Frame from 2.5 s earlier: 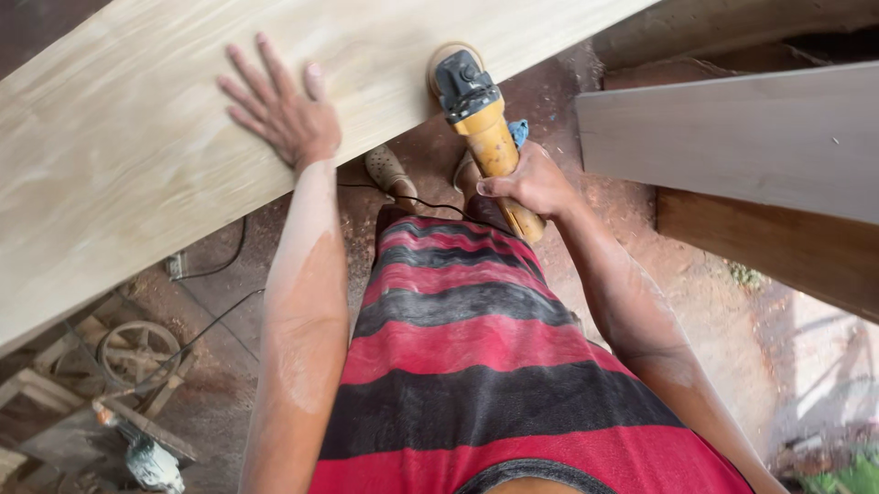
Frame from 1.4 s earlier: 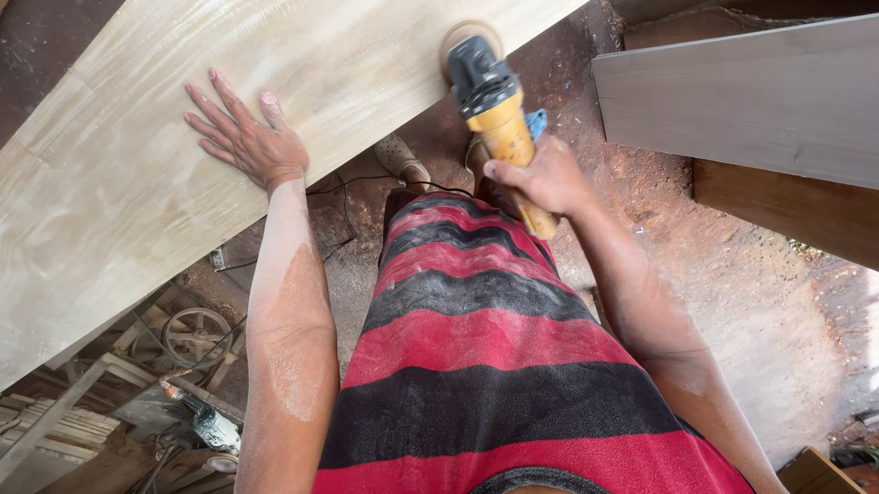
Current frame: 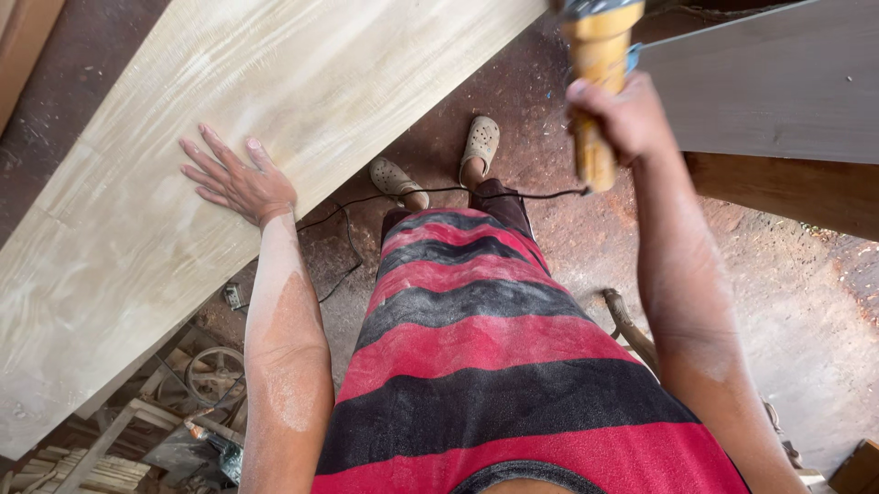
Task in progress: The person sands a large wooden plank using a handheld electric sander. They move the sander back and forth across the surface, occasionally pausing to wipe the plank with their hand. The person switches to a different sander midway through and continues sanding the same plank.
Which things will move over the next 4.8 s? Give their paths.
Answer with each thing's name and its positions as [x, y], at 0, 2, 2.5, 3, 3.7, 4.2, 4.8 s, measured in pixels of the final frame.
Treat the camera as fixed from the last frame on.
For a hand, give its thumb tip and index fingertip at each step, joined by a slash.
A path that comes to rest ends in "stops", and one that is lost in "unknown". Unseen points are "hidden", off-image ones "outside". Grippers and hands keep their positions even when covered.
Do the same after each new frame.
yellow and black corded electric sander: [599, 58] [347, 147] [268, 215] [338, 185] [431, 106] [516, 56] [545, 61]
right hand: [576, 90]/[579, 93] [350, 184]/[362, 172] [274, 244]/[298, 236] [337, 211]/[352, 211] [423, 133]/[437, 137] [504, 85]/[512, 89] [526, 112]/[532, 112]

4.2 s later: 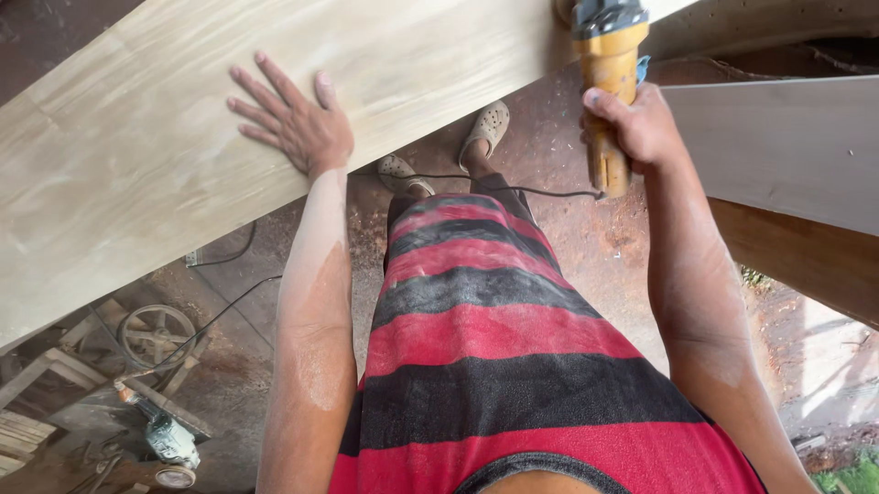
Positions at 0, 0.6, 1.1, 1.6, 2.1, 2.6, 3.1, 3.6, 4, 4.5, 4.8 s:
yellow and black corded electric sander: [610, 74] [635, 85] [706, 67] [713, 46] [655, 34] [643, 44] [654, 76] [668, 67] [536, 103] [630, 56] [515, 108]
left hand: [317, 72]/[254, 55] [328, 75]/[270, 47] [321, 78]/[263, 54] [327, 79]/[268, 52] [332, 83]/[271, 55] [331, 78]/[271, 52] [328, 81]/[269, 52] [335, 77]/[284, 50] [334, 83]/[282, 58] [346, 84]/[295, 67] [369, 53]/[328, 32]
right hand: [592, 98]/[593, 104] [607, 128]/[606, 130] [672, 97]/[665, 97] [689, 63]/[674, 74] [632, 63]/[625, 70] [626, 73]/[618, 80] [636, 93]/[630, 102] [640, 93]/[633, 99] [531, 140]/[544, 133] [609, 86]/[607, 87] [514, 137]/[519, 137]

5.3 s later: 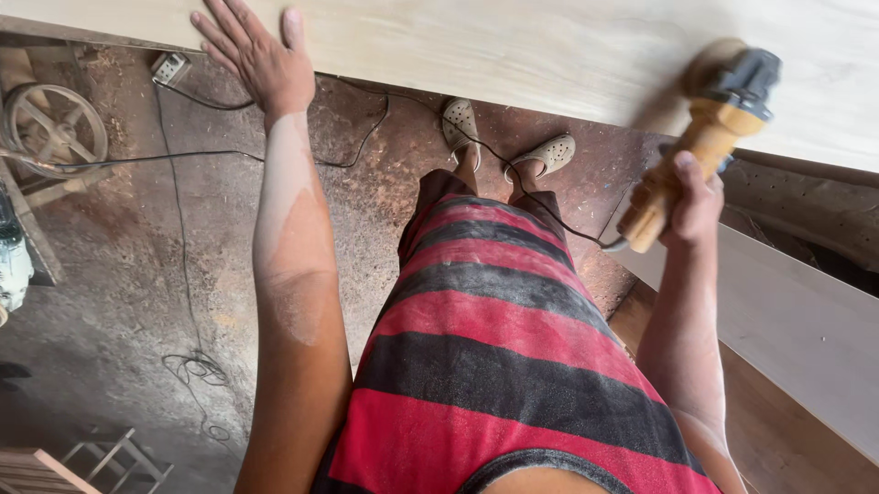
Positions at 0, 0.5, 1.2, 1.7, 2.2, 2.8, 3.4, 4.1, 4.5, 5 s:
yellow and black corded electric sander: [706, 143] [517, 70] [692, 53] [657, 19] [769, 74] [757, 75] [802, 87] [611, 27] [793, 32] [820, 83]
left hand: [285, 15]/outside outside outside [462, 5]/outside outside outside outside outside outside outside
right hand: [679, 159]/[663, 151] [502, 104]/[513, 107] [666, 70]/[653, 76] [627, 43]/[624, 59] [749, 87]/[731, 95] [730, 93]/[710, 98] [778, 97]/[750, 101] [594, 44]/[595, 60] [760, 46]/[738, 59] [795, 87]/[770, 89]

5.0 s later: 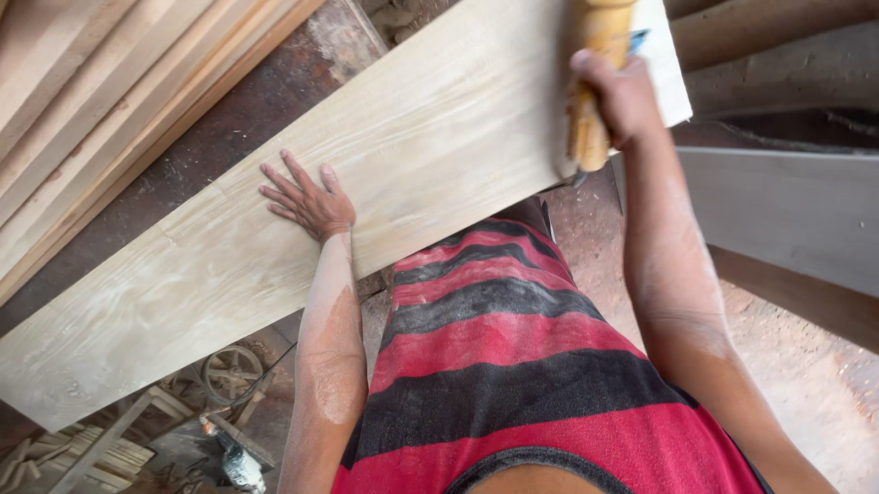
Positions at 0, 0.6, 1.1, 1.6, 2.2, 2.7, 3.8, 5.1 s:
yellow and black corded electric sander: [604, 34] [622, 84] [648, 85] [652, 87] [475, 187] [402, 208] [458, 141] [552, 87]
left hand: [326, 168]/[281, 153] [329, 171]/[288, 154] [338, 171]/[297, 156] [348, 180]/[307, 168] [361, 199]/[333, 176] [244, 316]/[224, 315] [254, 267]/[220, 275] [386, 173]/[339, 143]
right hand: [581, 59]/[580, 64] [602, 104]/[597, 112] [629, 105]/[626, 110] [632, 103]/[637, 102] [474, 211]/[482, 203] [397, 233]/[407, 216] [446, 158]/[459, 152] [542, 114]/[549, 116]

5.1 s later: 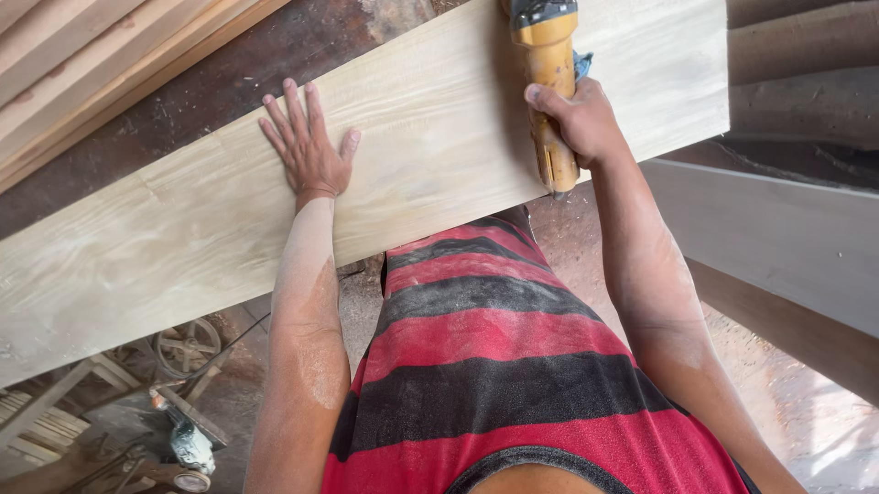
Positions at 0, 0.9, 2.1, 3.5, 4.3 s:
yellow and black corded electric sander: [551, 66] [697, 45] [505, 140] [438, 169] [438, 185]
right hand: [538, 92]/[541, 96] [681, 41]/[674, 47] [500, 166]/[508, 164] [431, 186]/[440, 189] [429, 208]/[437, 210]

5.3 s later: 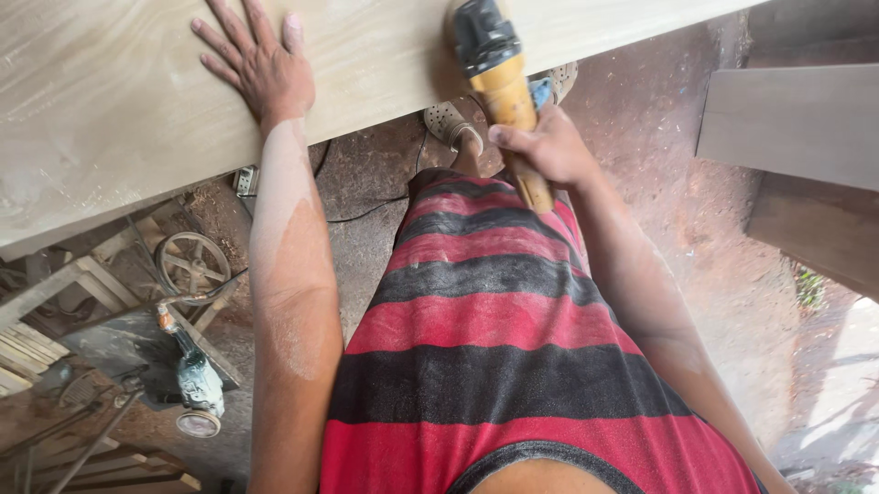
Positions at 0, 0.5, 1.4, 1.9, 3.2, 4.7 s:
yellow and black corded electric sander: [507, 104] [709, 47] [681, 28] [549, 23] outside [469, 23]
left hand: [288, 19]/outside [293, 26]/outside [311, 54]/[258, 16] [318, 58]/[267, 19] [309, 16]/[251, 5] [251, 89]/[255, 87]
right hand: [504, 133]/[511, 134] [683, 67]/[669, 66] [656, 51]/[644, 50] [539, 53]/[540, 59] outside [469, 59]/[475, 58]

